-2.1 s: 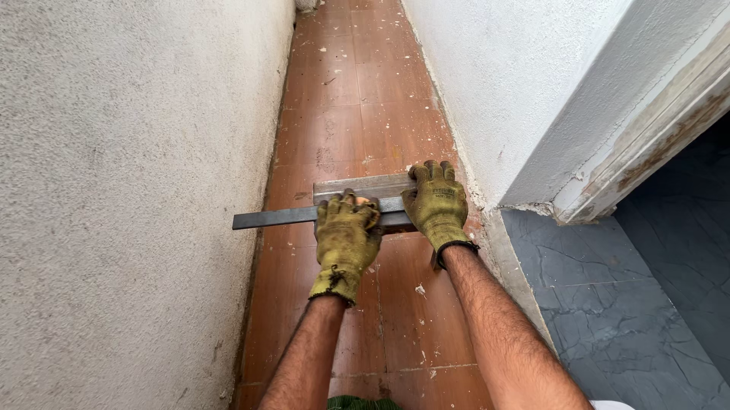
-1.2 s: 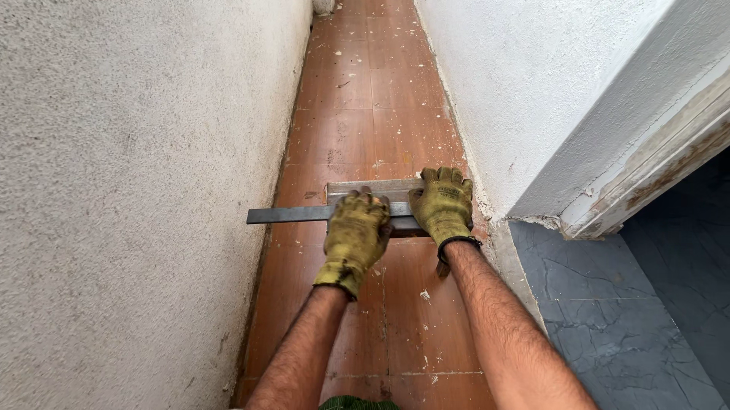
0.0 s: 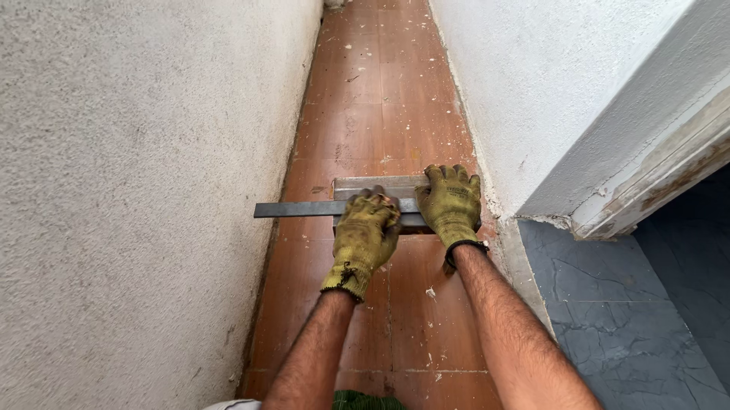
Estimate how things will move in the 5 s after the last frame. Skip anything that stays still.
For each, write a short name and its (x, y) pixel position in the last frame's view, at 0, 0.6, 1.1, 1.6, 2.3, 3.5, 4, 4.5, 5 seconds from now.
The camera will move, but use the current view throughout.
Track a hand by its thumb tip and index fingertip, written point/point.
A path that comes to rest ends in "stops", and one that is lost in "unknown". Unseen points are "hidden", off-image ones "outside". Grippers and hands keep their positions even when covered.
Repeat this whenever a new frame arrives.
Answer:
yellow-orange sandpaper piece: hidden (389, 202) hidden hidden (400, 220) (391, 202) (397, 198) (385, 195) (395, 201)
dark green cloth: (368, 401) (368, 401) (368, 401) (368, 401) (368, 401) outside outside outside hidden
left hand: (397, 220)/(391, 202) (392, 221)/(396, 209) (403, 222)/(402, 199) (401, 223)/(401, 201) (408, 246)/(390, 196) (422, 389)/(402, 373) (419, 401)/(398, 386) (428, 403)/(407, 388) (424, 391)/(402, 377)
right hand: (420, 187)/(429, 170) (412, 193)/(422, 171) (415, 199)/(422, 177) (417, 193)/(425, 175) (400, 229)/(400, 194) (391, 218)/(401, 188) (391, 212)/(404, 183) (382, 211)/(394, 182) (387, 215)/(400, 184)

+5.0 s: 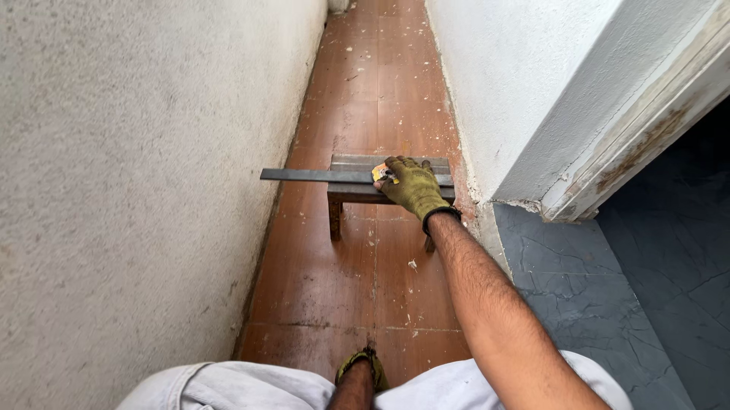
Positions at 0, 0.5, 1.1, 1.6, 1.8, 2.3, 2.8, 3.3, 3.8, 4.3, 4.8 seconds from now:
yellow-orange sandpaper piece: (382, 173) (380, 175) (380, 174) (379, 176) (379, 176) (375, 178) (378, 184) (392, 178) (388, 175) (396, 185) (392, 183)
left hand: (403, 335)/(386, 325) (395, 300)/(378, 290) (379, 208)/(357, 169) (375, 199)/(357, 170) (373, 200)/(358, 169) (373, 205)/(355, 168) (371, 199)/(363, 167) (374, 208)/(362, 166) stops
right hand: (374, 185)/(388, 159) (378, 189)/(383, 165) (378, 186)/(376, 163) (376, 189)/(377, 163) (376, 189)/(379, 161) (373, 190)/(375, 162) (372, 196)/(375, 168) (389, 187)/(395, 166) (385, 184)/(389, 162) (396, 189)/(396, 172) (393, 194)/(389, 175)

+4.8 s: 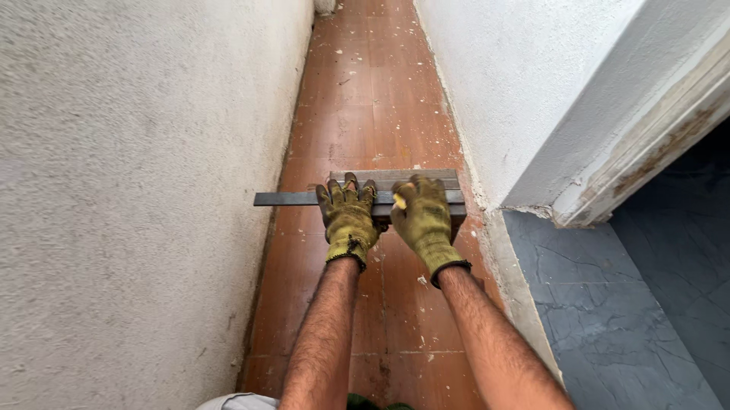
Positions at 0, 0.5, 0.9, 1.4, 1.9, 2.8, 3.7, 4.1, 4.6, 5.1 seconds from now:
yellow-orange sandpaper piece: (400, 200) (396, 201) (412, 200) (400, 203) (415, 201) (398, 208) (401, 204) (423, 197) (419, 203) (443, 207)
right hand: (401, 211)/(397, 192) (399, 208)/(394, 188) (403, 205)/(408, 185) (394, 209)/(398, 191) (410, 203)/(416, 183) (391, 214)/(390, 191) (398, 215)/(401, 197) (409, 201)/(420, 183) (411, 218)/(411, 198) (433, 216)/(435, 198)

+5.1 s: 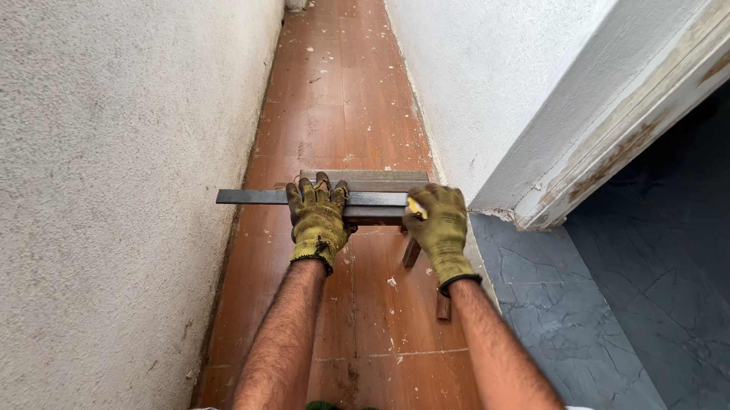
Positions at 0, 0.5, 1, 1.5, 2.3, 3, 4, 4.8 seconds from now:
flat metal bar: (325, 198) (334, 194) (333, 191) (331, 194) (355, 190) (361, 201) stops
yellow-orange sandpaper piece: (416, 207) (381, 203) (378, 204) (375, 209) (394, 199) (392, 207) (384, 205) (381, 203)
left hand: (356, 225)/(343, 182) (351, 198)/(348, 181) (343, 200)/(345, 188) (340, 201)/(342, 183) (297, 205)/(290, 198) (297, 229)/(289, 193) (313, 228)/(294, 179) (310, 223)/(294, 180)
right hand: (406, 216)/(408, 198) (379, 220)/(377, 197) (373, 228)/(368, 197) (375, 220)/(370, 196) (389, 207)/(388, 189) (386, 208)/(394, 194) (374, 203)/(380, 189) (373, 211)/(379, 193)

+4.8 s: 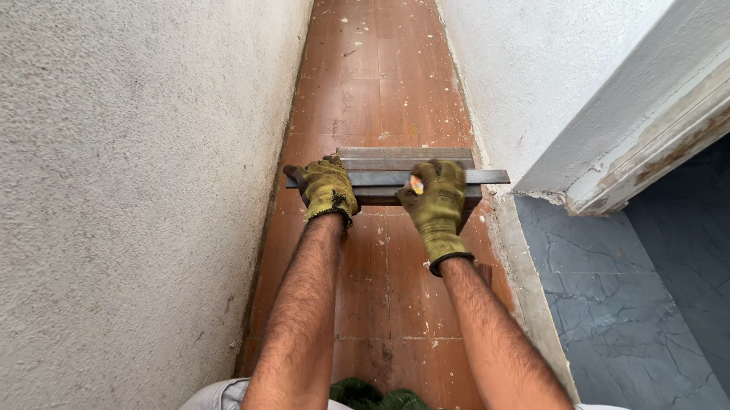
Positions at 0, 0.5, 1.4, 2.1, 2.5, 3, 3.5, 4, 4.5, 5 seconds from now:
yellow-orange sandpaper piece: (416, 183) (410, 186) (433, 179) (448, 185) (442, 185) (443, 185) (410, 185) (464, 182) (429, 174) (417, 180)
left hand: (343, 202)/(327, 157) (342, 203)/(326, 160) (346, 201)/(326, 154) (345, 205)/(326, 155) (344, 206)/(326, 156) (346, 208)/(325, 154) (343, 214)/(325, 156) stops
right hand: (407, 192)/(415, 172) (405, 199)/(409, 177) (416, 182)/(427, 165) (430, 192)/(444, 171) (432, 193)/(445, 173) (429, 195)/(443, 175) (401, 195)/(410, 176) (452, 190)/(465, 174) (417, 188)/(425, 166) (409, 188)/(415, 170)

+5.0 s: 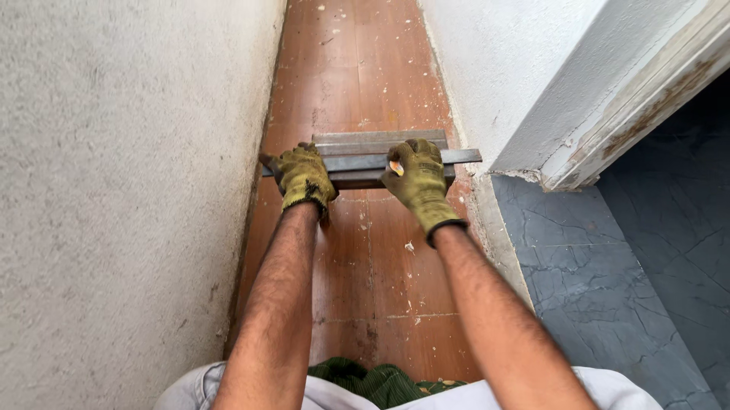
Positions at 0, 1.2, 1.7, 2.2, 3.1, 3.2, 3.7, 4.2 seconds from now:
flat metal bar: (371, 162) (383, 168) (384, 168) (378, 168) stops
yellow-orange sandpaper piece: (396, 167) (407, 176) (412, 172) (411, 171) (413, 170) (404, 175) (403, 173) (411, 173)
left hand: (329, 205)/(306, 149) (329, 188)/(307, 145) (328, 188)/(308, 146) (325, 193)/(306, 151) stops
right hand: (388, 176)/(393, 157) (400, 183)/(402, 165) (405, 179)/(411, 159) (406, 180)/(414, 161) (398, 179)/(408, 159) (397, 182)/(402, 162) (397, 177)/(403, 162) (404, 184)/(411, 163)

